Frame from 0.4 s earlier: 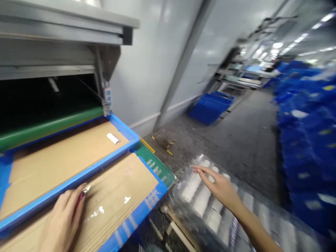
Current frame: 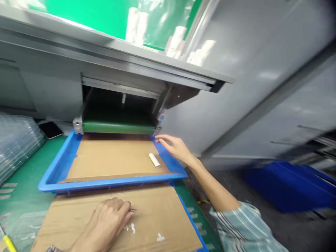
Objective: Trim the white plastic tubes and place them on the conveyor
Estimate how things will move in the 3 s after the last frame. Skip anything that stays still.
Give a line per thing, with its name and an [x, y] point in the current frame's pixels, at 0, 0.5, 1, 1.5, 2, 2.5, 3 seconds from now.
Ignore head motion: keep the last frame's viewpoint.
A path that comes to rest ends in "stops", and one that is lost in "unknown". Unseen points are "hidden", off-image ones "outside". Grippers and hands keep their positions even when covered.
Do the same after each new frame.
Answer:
white plastic tube: [124, 99] [120, 108] [113, 122] [122, 188] [130, 193] stops
small red trimming knife: [130, 210] [122, 206] [114, 201] [104, 195] [110, 202] stops

